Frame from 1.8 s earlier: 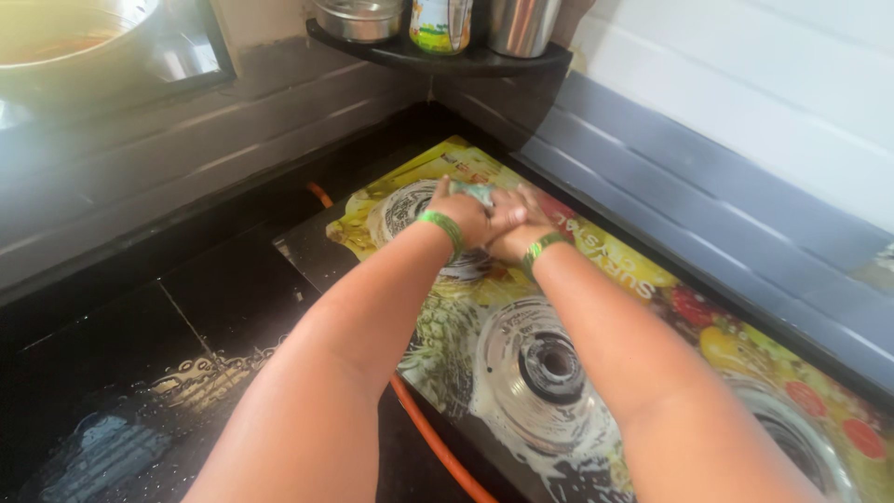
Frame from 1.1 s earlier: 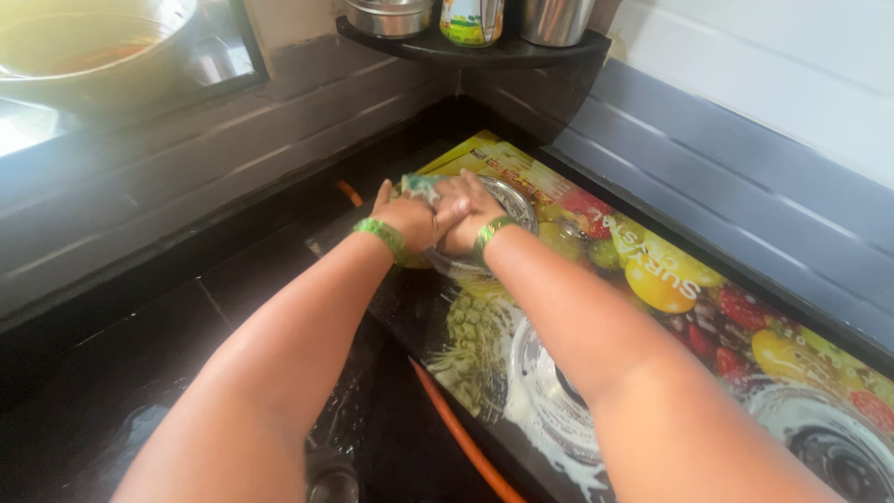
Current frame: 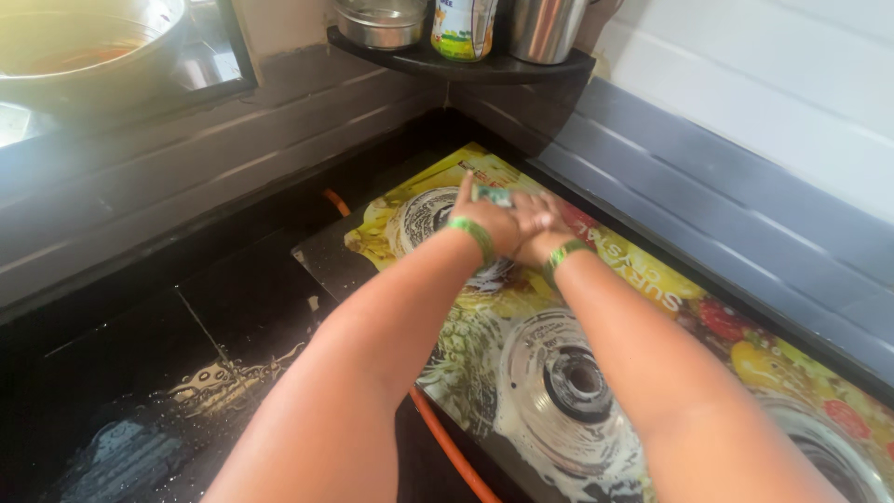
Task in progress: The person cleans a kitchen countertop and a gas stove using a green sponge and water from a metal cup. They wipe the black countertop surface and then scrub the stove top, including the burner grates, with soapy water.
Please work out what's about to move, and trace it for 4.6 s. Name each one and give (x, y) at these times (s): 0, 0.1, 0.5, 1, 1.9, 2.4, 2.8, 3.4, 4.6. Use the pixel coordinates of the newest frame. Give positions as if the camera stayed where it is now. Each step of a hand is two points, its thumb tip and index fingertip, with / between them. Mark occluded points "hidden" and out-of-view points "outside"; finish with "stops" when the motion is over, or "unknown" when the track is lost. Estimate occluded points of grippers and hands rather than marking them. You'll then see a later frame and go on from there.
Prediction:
green soapy sponge: (492, 197) (473, 185) (414, 219) (434, 301) (369, 224) (357, 228) (369, 213) (431, 330) (392, 296)
left hand: (548, 215)/(519, 205) (525, 193)/(500, 188) (469, 238)/(424, 273) (503, 358)/(448, 355) (345, 304)/(326, 290) (340, 310)/(322, 285) (348, 308)/(283, 225) (350, 332)/(313, 261) (413, 345)/(399, 335)
right hand: (487, 240)/(501, 203) (471, 223)/(491, 184) (427, 261)/(424, 235) (448, 369)/(434, 325) (335, 261)/(363, 226) (341, 223)/(354, 217) (353, 233)/(347, 229) (427, 346)/(421, 332) (409, 311)/(400, 295)

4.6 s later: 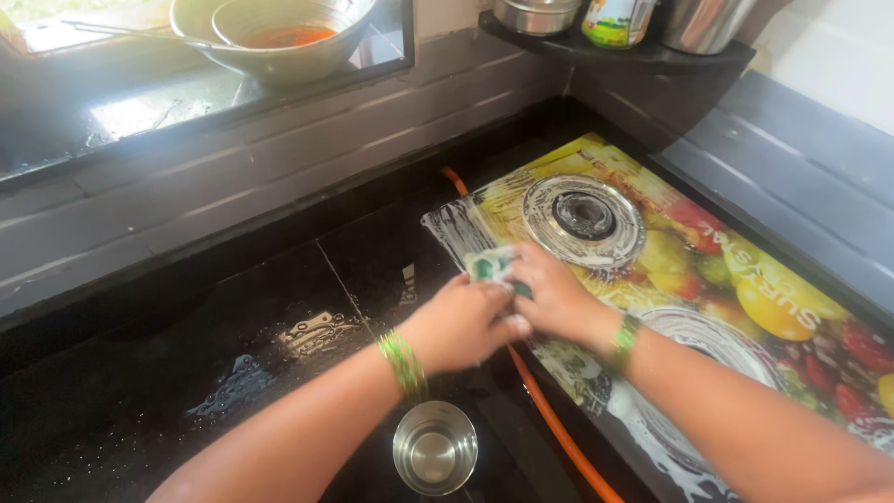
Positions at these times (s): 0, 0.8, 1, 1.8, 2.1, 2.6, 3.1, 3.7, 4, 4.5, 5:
green soapy sponge: (493, 268) (532, 306) (458, 210) (462, 216) (521, 146) (509, 160) (477, 175) (454, 178) (459, 176) (491, 230) (527, 261)
left hand: (517, 315)/(498, 305) (572, 365)/(536, 353) (517, 246)/(479, 234) (526, 253)/(483, 245) (572, 171)/(528, 174) (557, 183)/(518, 187) (518, 179)/(474, 204) (491, 184)/(456, 211) (493, 172)/(460, 201) (547, 277)/(510, 272) (575, 317)/(526, 304)
right hand: (504, 285)/(497, 269) (548, 320)/(534, 309) (478, 202)/(476, 208) (481, 220)/(476, 219) (534, 171)/(524, 157) (511, 185)/(511, 175) (488, 184)/(489, 186) (459, 188)/(458, 189) (453, 187)/(453, 185) (508, 228)/(506, 226) (536, 282)/(524, 274)

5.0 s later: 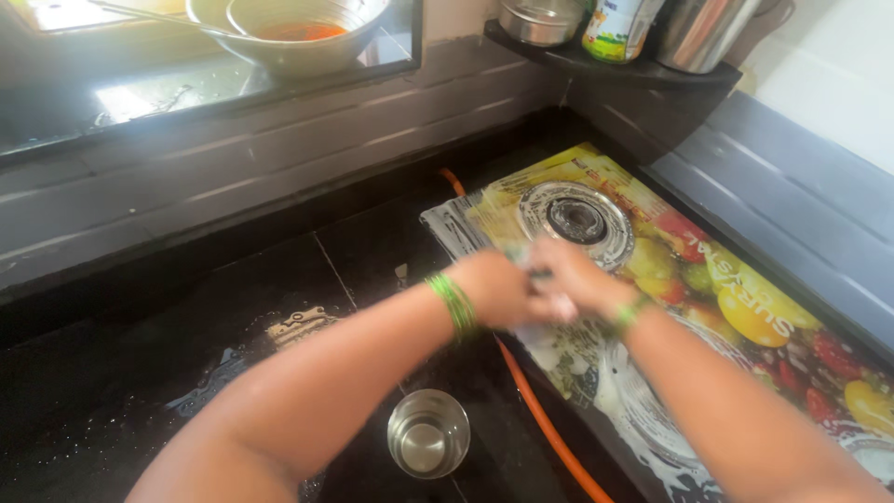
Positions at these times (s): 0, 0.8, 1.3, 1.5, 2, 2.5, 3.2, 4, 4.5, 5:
green soapy sponge: (522, 260) (519, 287) (534, 246) (585, 308) (640, 389) (739, 496) (779, 370) (645, 289) (663, 235) (507, 176)
left hand: (565, 314)/(519, 302) (579, 349)/(515, 350) (601, 284)/(543, 276) (653, 381)/(587, 352) (691, 473)/(597, 444) (645, 342)/(609, 327) (645, 333)/(587, 281) (597, 341)/(582, 277) (606, 348)/(591, 284) (605, 354)/(587, 297)
right hand: (530, 281)/(518, 273) (533, 327)/(516, 310) (527, 277)/(527, 262) (587, 343)/(577, 319) (619, 437)/(630, 411) outside/(710, 467) (713, 393)/(764, 362) (629, 312)/(629, 269) (641, 265)/(657, 232) (509, 190)/(517, 169)

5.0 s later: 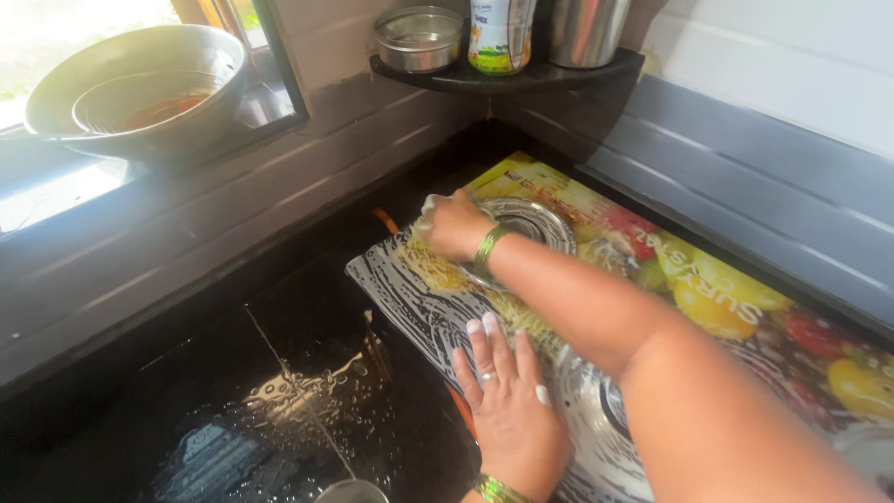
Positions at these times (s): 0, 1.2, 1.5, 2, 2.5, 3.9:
green soapy sponge: (429, 212) (574, 195) (447, 184) (604, 242) (560, 301) (814, 315)
left hand: (541, 392)/(514, 333) (534, 387)/(514, 345) (532, 385)/(514, 336) (531, 381)/(511, 333) (565, 370)/(541, 315) (839, 369)/(813, 347)
right hand: (432, 226)/(440, 203) (578, 198)/(582, 186) (420, 214)/(440, 186) (578, 261)/(596, 224) (554, 326)/(557, 283) (814, 330)/(812, 322)

